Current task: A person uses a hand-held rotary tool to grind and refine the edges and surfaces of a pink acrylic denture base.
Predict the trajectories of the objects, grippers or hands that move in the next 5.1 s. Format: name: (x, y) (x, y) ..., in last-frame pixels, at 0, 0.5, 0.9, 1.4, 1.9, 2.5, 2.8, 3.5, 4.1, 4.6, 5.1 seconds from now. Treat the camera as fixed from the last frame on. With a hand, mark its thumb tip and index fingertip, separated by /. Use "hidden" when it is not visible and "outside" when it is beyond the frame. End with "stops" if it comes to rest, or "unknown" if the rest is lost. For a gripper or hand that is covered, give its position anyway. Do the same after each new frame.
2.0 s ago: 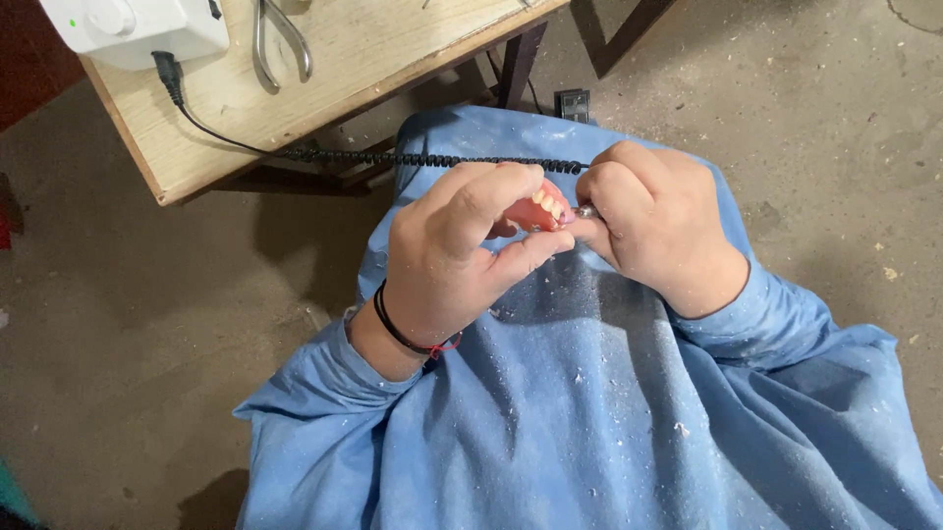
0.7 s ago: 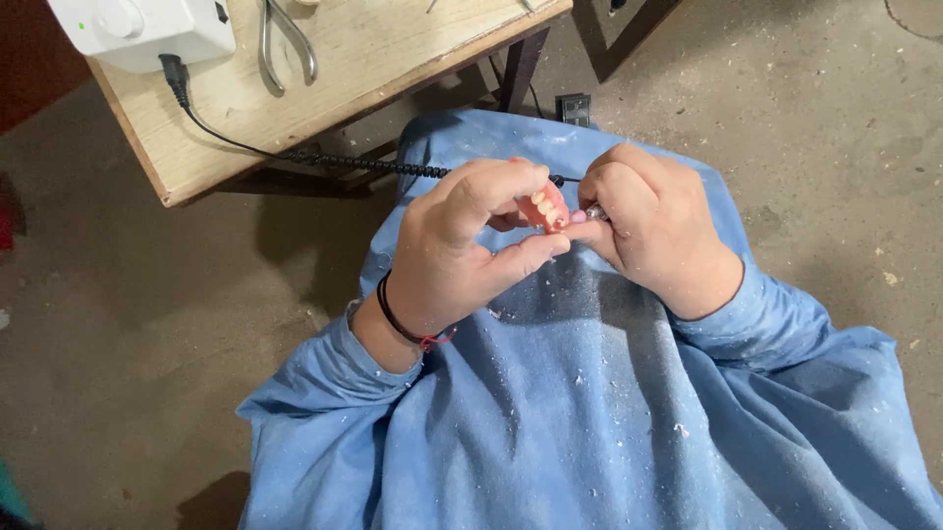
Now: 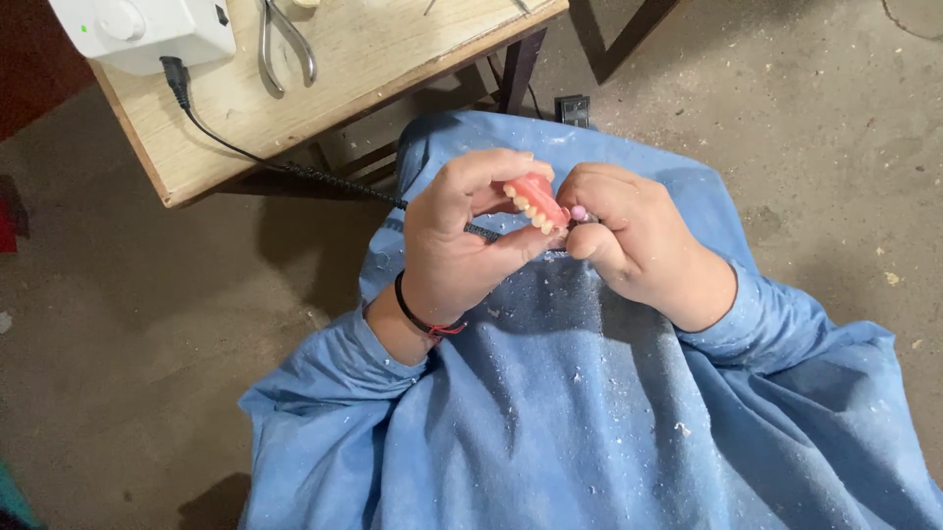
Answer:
pink acrylic denture: (536, 203) (535, 200) (546, 201) (555, 211) (551, 207) (556, 211) (552, 205) (563, 234) (562, 227) stops
rotary handpiece with pink bur: (588, 218) (578, 214) (597, 209) (594, 226) (590, 219) (594, 209) (612, 190) (602, 217) (600, 214) (595, 218) (605, 206)
left hand: (570, 225)/(522, 164) (564, 218)/(527, 163) (568, 236)/(539, 145) (567, 254)/(557, 157) (561, 246)/(553, 154) (563, 245)/(564, 160) (560, 240)/(552, 144) (560, 252)/(579, 192) (561, 247)/(573, 182) (558, 243)/(567, 173) (562, 235)/(581, 187)
right hand: (585, 240)/(578, 230) (583, 231)/(570, 232) (589, 238)/(585, 215) (573, 263)/(590, 225) (573, 252)/(572, 220) (580, 237)/(559, 213) (592, 210)/(597, 202) (588, 257)/(577, 231) (585, 247)/(569, 228) (582, 237)/(558, 229) (583, 242)/(580, 226)

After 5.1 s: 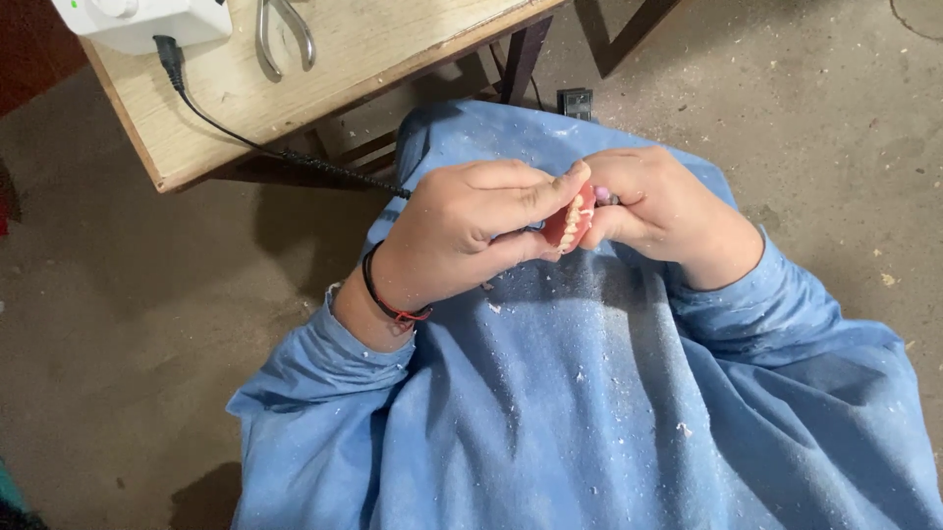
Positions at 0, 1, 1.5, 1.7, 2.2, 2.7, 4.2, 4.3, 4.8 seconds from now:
pink acrylic denture: (570, 218) (570, 205) (572, 197) (572, 194) (568, 190) (558, 195) (543, 193) (543, 193) (551, 207)
rotary handpiece with pink bur: (613, 199) (606, 198) (604, 201) (605, 199) (605, 197) (607, 168) (593, 177) (594, 179) (646, 183)
left hand: (569, 228)/(591, 178) (568, 222)/(583, 162) (573, 223)/(575, 151) (574, 219)/(573, 149) (569, 219)/(568, 145) (550, 211)/(566, 151) (533, 208)/(557, 152) (533, 212)/(556, 151) (526, 224)/(558, 182)
right hand: (589, 236)/(585, 219) (595, 225)/(560, 225) (599, 214)/(575, 222) (600, 213)/(577, 218) (593, 212)/(606, 203) (565, 209)/(618, 176) (557, 211)/(596, 189) (558, 210)/(598, 189) (570, 217)/(589, 156)

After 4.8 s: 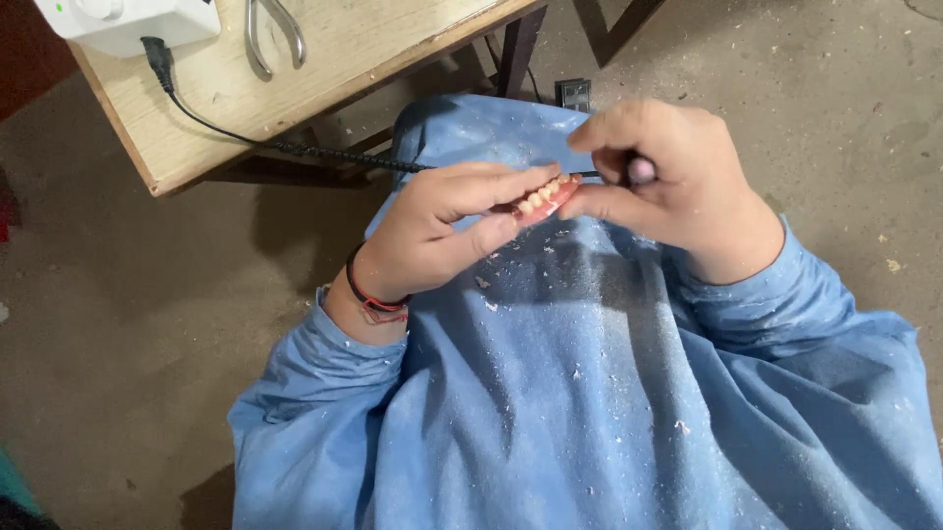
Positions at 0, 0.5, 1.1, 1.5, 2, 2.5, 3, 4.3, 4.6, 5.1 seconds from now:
pink acrylic denture: (542, 200) (521, 169) (518, 215) (517, 212) (512, 203) (510, 200) (512, 195) (525, 185) (521, 182) (552, 189)
rotary handpiece with pink bur: (639, 174) (641, 188) (588, 212) (589, 200) (580, 208) (578, 196) (576, 210) (601, 201) (589, 217) (651, 202)
left hand: (517, 218)/(549, 174) (540, 197)/(513, 103) (530, 234)/(535, 171) (531, 230)/(550, 187) (524, 218)/(536, 165) (526, 218)/(538, 164) (526, 214)/(538, 162) (536, 206)/(544, 144) (533, 205)/(535, 139) (559, 236)/(546, 143)
right hand: (562, 210)/(581, 147) (561, 174)/(598, 183) (570, 253)/(579, 206) (564, 248)/(573, 199) (552, 237)/(580, 209) (553, 232)/(589, 194) (552, 231)/(593, 204) (560, 247)/(591, 198) (560, 246)/(587, 207) (588, 206)/(585, 182)

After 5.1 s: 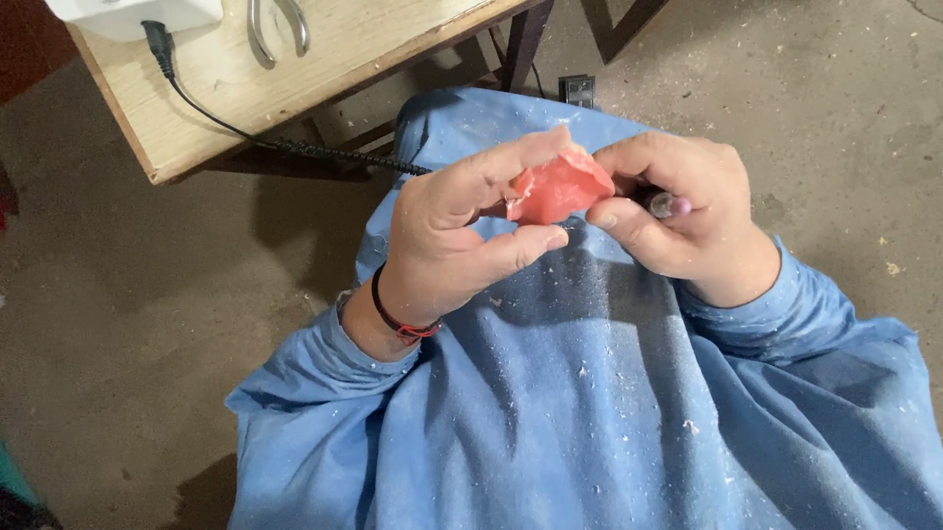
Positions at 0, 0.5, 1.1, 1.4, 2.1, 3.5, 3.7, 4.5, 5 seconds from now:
pink acrylic denture: (558, 187) (564, 197) (545, 184) (507, 181) (475, 161) (511, 216) (510, 215) stops
rotary handpiece with pink bur: (659, 202) (671, 195) (668, 173) (656, 169) (592, 146) (580, 203) stops
left hand: (565, 234)/(554, 139) (579, 237)/(545, 172) (568, 205)/(555, 150) (544, 186)/(521, 172) (489, 186)/(499, 134) (527, 227)/(518, 171) (528, 231)/(518, 170) stops
right hand: (594, 205)/(591, 180) (597, 197)/(600, 194) (608, 169)/(586, 184) (594, 148)/(592, 164) (575, 163)/(586, 161) (546, 223)/(609, 221) (543, 223)/(610, 221) (544, 215)/(605, 220) (545, 215)/(606, 217)

